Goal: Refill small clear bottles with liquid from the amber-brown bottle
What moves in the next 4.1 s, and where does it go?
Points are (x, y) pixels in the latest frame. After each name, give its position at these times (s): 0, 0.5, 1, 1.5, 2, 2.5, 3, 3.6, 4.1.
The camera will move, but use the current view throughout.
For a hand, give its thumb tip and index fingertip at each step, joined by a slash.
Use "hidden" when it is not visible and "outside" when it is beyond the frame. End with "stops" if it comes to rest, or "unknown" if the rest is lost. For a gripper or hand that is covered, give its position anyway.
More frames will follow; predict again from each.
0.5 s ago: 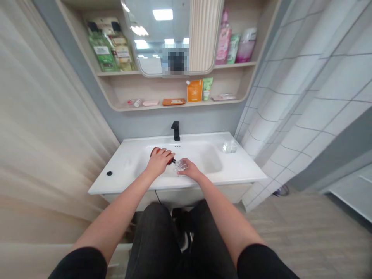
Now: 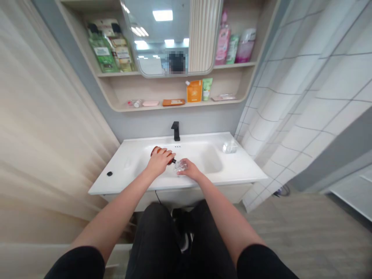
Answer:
amber-brown bottle: (162, 154) (162, 154) (163, 154) (163, 154) (164, 153) (165, 152) (166, 150) (169, 149) (171, 148)
left hand: (168, 160)/(176, 156) (168, 160)/(176, 156) (168, 160)/(177, 156) (168, 159)/(177, 156) (169, 159)/(178, 156) (170, 159)/(179, 156) (172, 158)/(180, 156) (176, 158)/(182, 156) (177, 159)/(183, 157)

